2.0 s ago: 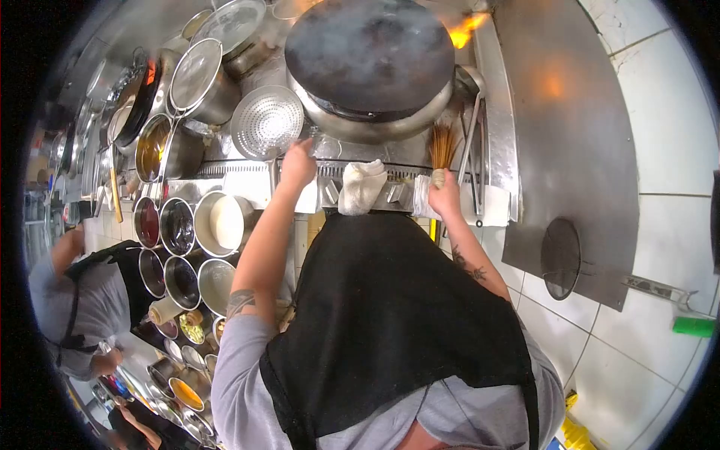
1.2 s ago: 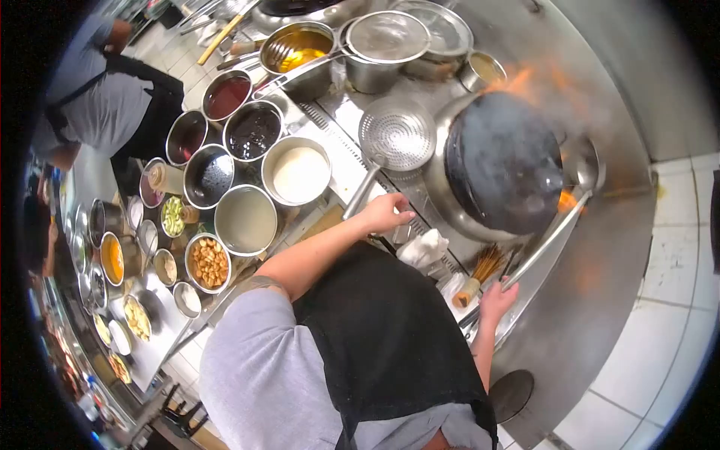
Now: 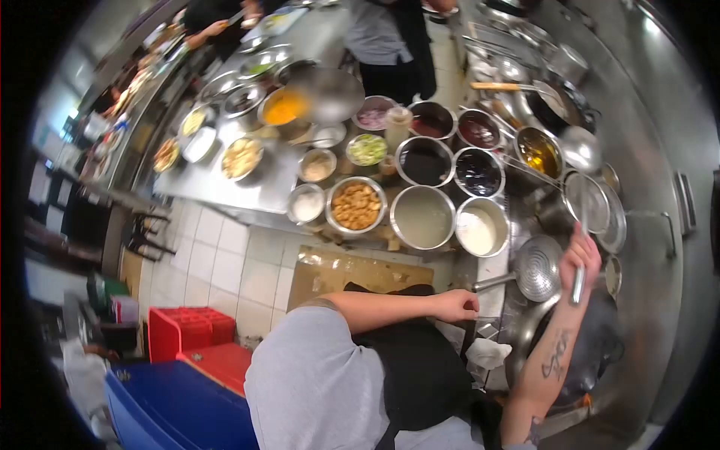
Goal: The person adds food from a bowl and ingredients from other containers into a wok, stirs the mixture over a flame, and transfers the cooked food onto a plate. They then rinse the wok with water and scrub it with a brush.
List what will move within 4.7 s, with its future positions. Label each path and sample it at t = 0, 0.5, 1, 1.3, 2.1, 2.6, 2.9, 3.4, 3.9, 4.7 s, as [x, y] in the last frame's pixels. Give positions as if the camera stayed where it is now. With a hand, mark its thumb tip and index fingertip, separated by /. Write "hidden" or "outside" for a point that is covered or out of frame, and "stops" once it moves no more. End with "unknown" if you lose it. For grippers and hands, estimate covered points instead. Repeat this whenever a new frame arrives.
long steel ladle: [583, 197] [610, 385] [542, 369] [538, 366] [564, 380] [574, 226] [522, 169] [500, 155] [501, 150] [519, 149]
shallow steel food bowl: [243, 159] [243, 159] [243, 159] [242, 157] [281, 180] [456, 234] [464, 205] [455, 183] [458, 173] [472, 150]
left hand: [474, 315]/[474, 310] [289, 222]/[291, 222] [218, 165]/[220, 167] [224, 169]/[222, 169] [253, 192]/[251, 191] [420, 226]/[414, 222] [432, 205]/[429, 202] [428, 193]/[428, 192] [434, 187]/[433, 184] [450, 160]/[445, 162]
right hand: [586, 235]/[577, 218] [555, 411]/[567, 402] [511, 362]/[521, 357] [516, 355]/[524, 352] [541, 391]/[545, 383] [571, 258]/[568, 244] [518, 193]/[517, 188] [498, 183]/[496, 182] [506, 164]/[506, 166] [535, 162]/[526, 152]

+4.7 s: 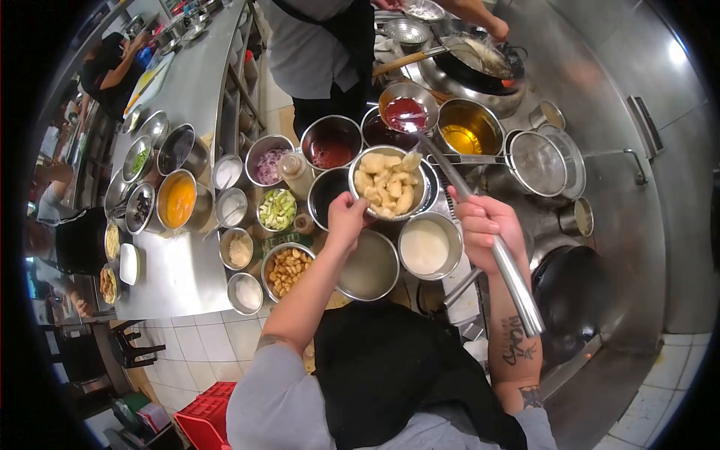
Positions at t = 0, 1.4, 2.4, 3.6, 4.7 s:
long steel ladle: [448, 169] [556, 371] [546, 361] [549, 356] [554, 380]
shallow steel food bowl: [388, 182] [569, 304] [574, 292] [159, 265] [159, 265]
left hand: [367, 200]/[362, 205] [562, 303]/[561, 301] [577, 292]/[579, 290] [265, 222]/[267, 208] [505, 342]/[511, 332]
right hand: [474, 197]/[460, 190] [532, 383]/[535, 379] [513, 379]/[527, 376] [522, 373]/[533, 366] [521, 396]/[529, 389]

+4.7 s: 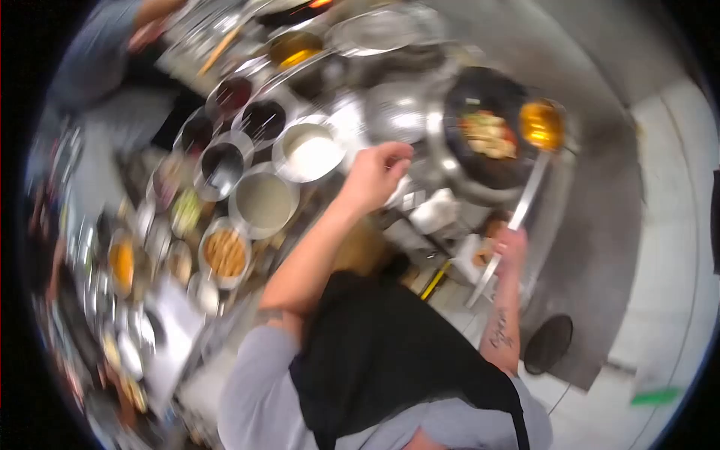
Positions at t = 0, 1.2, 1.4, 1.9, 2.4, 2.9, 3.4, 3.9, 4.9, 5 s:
black wok: [491, 127] [491, 127] [491, 127] [491, 127] [491, 127] [489, 146] [488, 147] [493, 142] [486, 156] [495, 148]
long steel ladle: [529, 189] [527, 198] [533, 194] [516, 167] [532, 180] [524, 210] [521, 180] [519, 172] [528, 197] [528, 186]
folded white cloth: [434, 210] [434, 210] [434, 210] [451, 216] [456, 179] [467, 194] [458, 212] [464, 199] [471, 215] [483, 198]
left hand: [406, 163]/[407, 152] [284, 224]/[282, 215] [462, 158]/[457, 146] [444, 221]/[442, 204] [456, 172]/[460, 176] [478, 175]/[478, 179] [471, 194]/[473, 196] [470, 186]/[471, 188] [481, 190]/[483, 192] [490, 180]/[490, 185]
right hand: [506, 227]/[511, 215] [514, 228]/[514, 216] [520, 224]/[519, 215] [508, 197]/[509, 190] [514, 208]/[523, 204] [547, 275]/[553, 251] [520, 238]/[530, 220] [513, 229]/[522, 209] [540, 254]/[545, 232] [539, 241]/[545, 220]

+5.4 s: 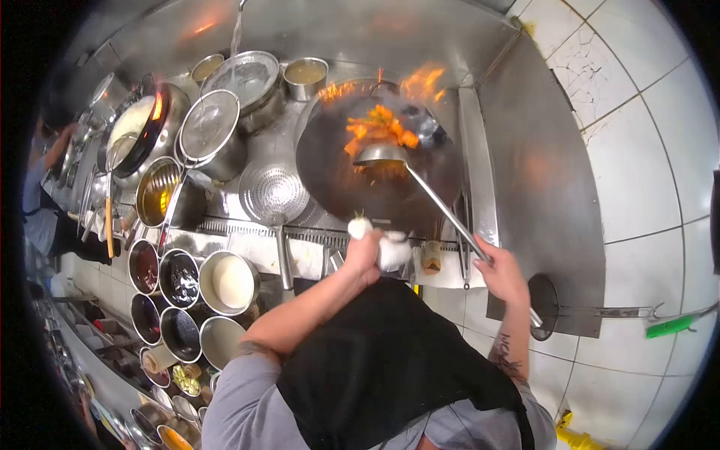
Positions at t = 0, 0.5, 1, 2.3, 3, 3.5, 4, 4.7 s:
black wok: [378, 161] [375, 147] [376, 135] stops
long steel ladle: [436, 200] [422, 190] [432, 155] [268, 96] [340, 44] [304, 234] [261, 300] [273, 344]
folded white cloth: [388, 247] [386, 228] [360, 243] [309, 326] [304, 352] [300, 343] [300, 354] [297, 389]
left hand: [382, 232]/[385, 228] [377, 213]/[374, 206] [349, 220]/[358, 222] [306, 333]/[297, 320] [299, 359]/[295, 346] [293, 347]/[289, 335] [290, 359]/[288, 348] [292, 391]/[286, 381]
right hand: [476, 262]/[477, 234] [429, 293]/[432, 277] [449, 233]/[458, 213] [266, 99]/[269, 101] [347, 59]/[328, 61] [391, 317]/[376, 289] [351, 339]/[328, 319] [347, 362]/[338, 353]

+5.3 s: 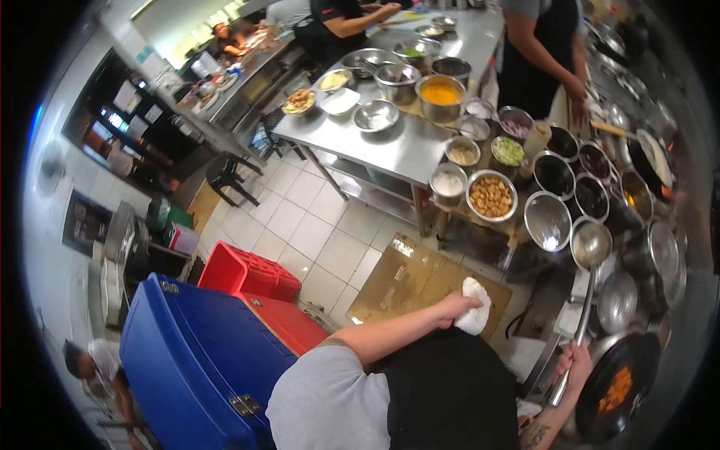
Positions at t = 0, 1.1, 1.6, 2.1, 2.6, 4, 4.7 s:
black wok: [618, 386] [618, 386] [618, 388] [614, 388] [603, 385] stops
long steel ladle: [587, 298] [650, 380] hidden hidden hidden [594, 423] [598, 419]
folded white cloth: [474, 306] [587, 345] [597, 383] [594, 387] [576, 384] [591, 389] [586, 387]
left hand: [480, 302]/[482, 297] [590, 346]/[590, 347] [613, 377]/[604, 384] [606, 385]/[600, 386] [590, 382]/[583, 385] [600, 386]/[595, 390] [599, 385]/[594, 386]
right hand: [577, 342]/[576, 342] [616, 414]/[620, 405] [627, 435]/[627, 438] [626, 433]/[628, 438] unknown

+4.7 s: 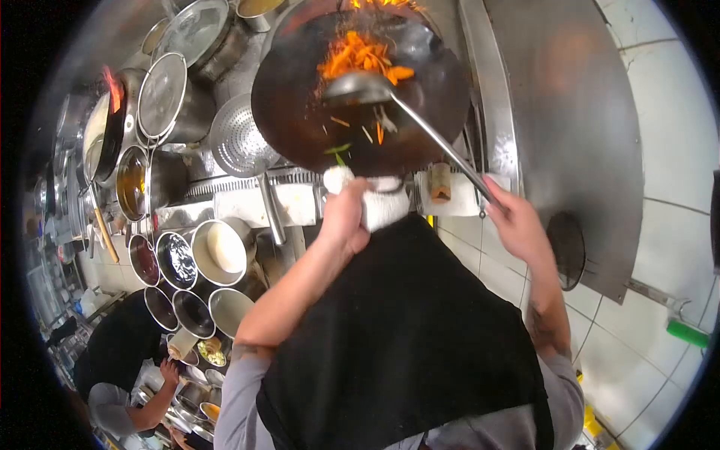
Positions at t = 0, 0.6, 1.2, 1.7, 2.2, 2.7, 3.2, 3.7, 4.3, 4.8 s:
black wok: [360, 96] [360, 74] [358, 44] [375, 76] [374, 102] [358, 84] [349, 85] [357, 90] [354, 103] [363, 68]
long steel ladle: [423, 124] [432, 86] [388, 81] [430, 115] [439, 127] [422, 104] [407, 95] [408, 104] [444, 129] [413, 90]
folded white cloth: [380, 204] [371, 175] [358, 135] [375, 159] [383, 187] [381, 167] [378, 189] [378, 208] [381, 191] [373, 170]
left hand: [369, 177]/[372, 172] [361, 155]/[362, 152] [355, 111]/[364, 114] [367, 138]/[371, 138] [367, 162]/[379, 163] [372, 148]/[382, 148] [372, 171]/[379, 169] [370, 186]/[376, 178] [372, 172]/[378, 173] [363, 153]/[370, 154]
right hand: [490, 209]/[486, 178] [442, 177]/[444, 158] [437, 120]/[432, 99] [466, 167]/[463, 143] [487, 174]/[480, 148] [472, 163]/[466, 135] [443, 157]/[441, 128] [450, 165]/[447, 134] [497, 184]/[489, 152] [452, 154]/[453, 126]

